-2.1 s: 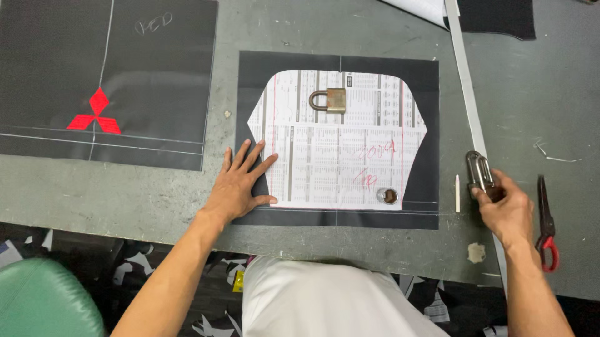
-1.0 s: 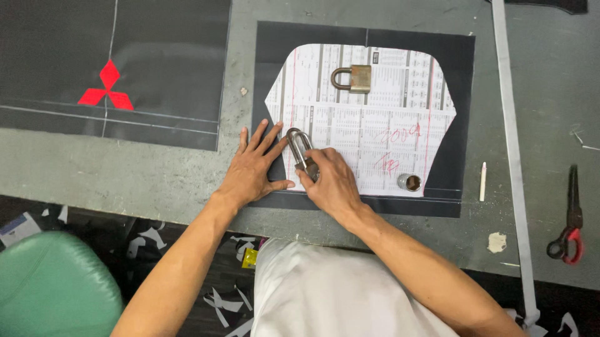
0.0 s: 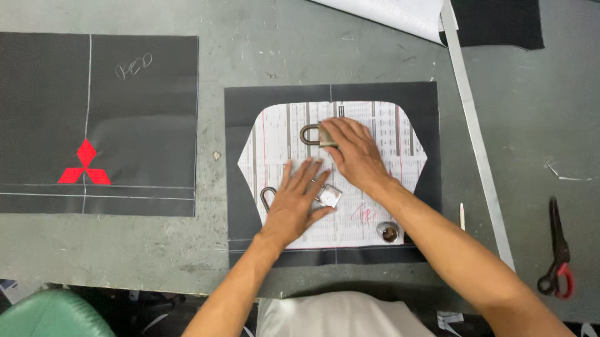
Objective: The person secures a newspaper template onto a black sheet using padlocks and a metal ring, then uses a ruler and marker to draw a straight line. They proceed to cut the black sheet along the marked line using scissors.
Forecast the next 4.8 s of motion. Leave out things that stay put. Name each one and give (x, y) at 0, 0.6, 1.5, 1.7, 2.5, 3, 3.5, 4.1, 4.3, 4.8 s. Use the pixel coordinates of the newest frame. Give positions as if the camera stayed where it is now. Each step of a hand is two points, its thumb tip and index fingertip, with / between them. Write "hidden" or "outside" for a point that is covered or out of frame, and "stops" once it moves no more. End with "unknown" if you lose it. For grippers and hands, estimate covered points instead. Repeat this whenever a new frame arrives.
padlock with long silver shackle: (324, 194) (310, 162) (291, 131) stops
brass padlock: (322, 135) (381, 130) stops
left hand: (334, 212)/(327, 171) (325, 169)/(312, 142) (245, 213)/(238, 204) (253, 247)/(252, 240) (273, 248)/(270, 251) (271, 246)/(265, 245) (275, 249)/(263, 241) stops
right hand: (326, 151)/(322, 121) (388, 148)/(397, 117) (431, 197)/(432, 197) (419, 239)/(416, 244) (403, 248)/(405, 250) (412, 247)/(415, 244) (406, 244)/(416, 239) stops

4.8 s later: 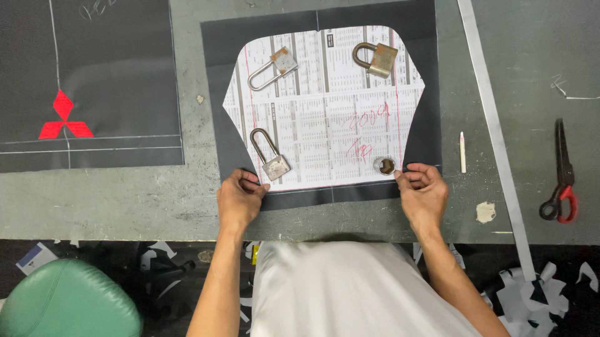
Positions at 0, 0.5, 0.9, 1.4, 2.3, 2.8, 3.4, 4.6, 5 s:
metal socket ring: (384, 166) (384, 166) (384, 166) (384, 166) (384, 166) (384, 166) (384, 166) (420, 145) (421, 143)
left hand: (267, 187)/(256, 183) (266, 188)/(257, 183) (268, 188)/(256, 184) (259, 190)/(246, 189) (265, 185)/(244, 190) (294, 175)/(292, 168) (337, 194)/(328, 147) (325, 177)/(325, 171) (332, 179)/(328, 173)
right hand: (397, 174)/(408, 169) (397, 173)/(409, 167) (397, 173)/(409, 167) (397, 173)/(410, 167) (404, 172)/(411, 173) (401, 176)/(409, 177) (401, 176)/(410, 175) (411, 158)/(425, 130) (410, 158)/(423, 129)

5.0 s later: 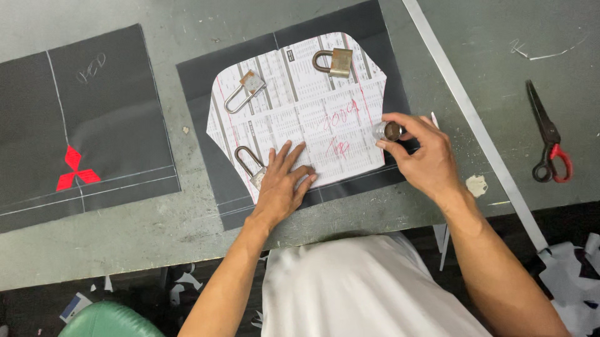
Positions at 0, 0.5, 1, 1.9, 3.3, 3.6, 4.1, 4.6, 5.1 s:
metal socket ring: (388, 131) (374, 153) (357, 161) stops
white marking pencil: (435, 123) (435, 123) (435, 123) (442, 124) (483, 122) (535, 133) (411, 175) (384, 174) (427, 172)
long metal ruler: (465, 105) (465, 105) (465, 105) (465, 105) (402, 24) (458, 34) (297, 184) (290, 197) (296, 197)
left hand: (314, 180)/(311, 175) (327, 182)/(312, 170) (328, 181)/(311, 173) (320, 140)/(310, 131) (321, 148)/(292, 131) (257, 158)/(230, 144) (231, 216)/(199, 185) (226, 224)/(217, 210) (226, 224)/(217, 211)
right hand: (378, 146)/(383, 116) (369, 167)/(366, 141) (383, 164)/(382, 141) (429, 139)/(437, 118) (453, 135)/(467, 135) (505, 133)/(512, 132) (399, 192)/(400, 176) (378, 197)/(373, 176) (417, 185)/(414, 170)

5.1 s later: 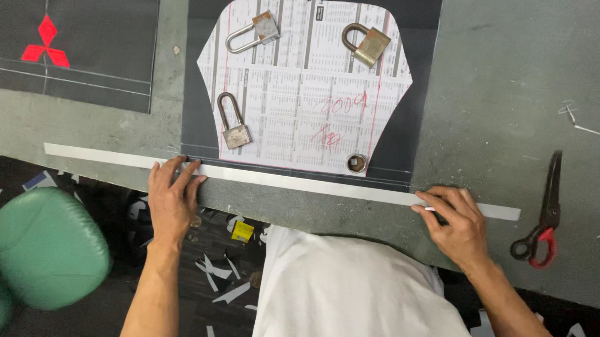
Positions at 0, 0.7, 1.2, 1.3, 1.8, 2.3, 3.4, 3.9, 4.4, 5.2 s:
left hand: (203, 178)/(197, 161) (190, 173)/(190, 159) (192, 176)/(191, 162) (191, 176)/(190, 161) (191, 176)/(190, 161) (189, 178)/(190, 161) (189, 178)/(191, 163) (188, 179)/(190, 163) (188, 177)/(188, 161) (181, 179)/(181, 165)

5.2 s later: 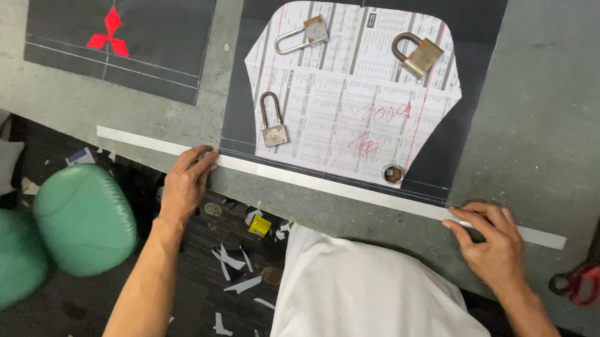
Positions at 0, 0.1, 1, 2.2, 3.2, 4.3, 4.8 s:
white marking pencil: (465, 225) (463, 225) (463, 225) (462, 224) (464, 226) (474, 188) (301, 177)
long metal ruler: (318, 184) (317, 182) (317, 182) (319, 184) (313, 181) (314, 183) (287, 183)
left hand: (214, 166)/(215, 153) (216, 165)/(217, 151) (219, 166)/(219, 151) (221, 168)/(218, 153) (223, 164)/(221, 151) (304, 194)/(258, 170) (325, 194)/(262, 176)
right hand: (446, 227)/(452, 211) (444, 229)/(454, 212) (445, 227)/(453, 213) (442, 224)/(451, 211) (445, 224)/(454, 211) (480, 206)/(479, 187) (318, 184)/(304, 174)

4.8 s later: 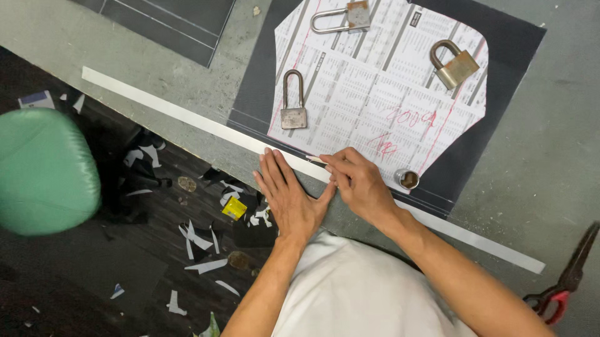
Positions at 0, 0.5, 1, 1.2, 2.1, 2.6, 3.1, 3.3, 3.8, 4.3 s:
white marking pencil: (317, 159) (249, 136) (432, 201) (429, 205) (459, 222) (476, 232) (386, 195) (401, 188) (447, 166) (479, 216)
long metal ruler: (298, 164) (264, 150) (288, 165) (301, 163) (303, 169) (320, 175) (301, 167) (296, 167) (292, 161) (321, 172)
left hand: (335, 181)/(273, 152) (335, 192)/(277, 155) (337, 184)/(273, 157) (360, 197)/(324, 163) (382, 239)/(386, 218) (391, 235)/(406, 213) (378, 233)/(390, 211) (376, 241)/(385, 219) (344, 210)/(356, 191) (280, 168)/(290, 151)
right hand: (334, 170)/(320, 157) (276, 150)/(263, 139) (445, 221)/(433, 199) (449, 223)/(438, 204) (356, 192)/(345, 174) (497, 258)/(488, 241) (403, 217)/(395, 198) (333, 188)/(322, 167) (453, 186)/(435, 173) (458, 241)/(466, 233)

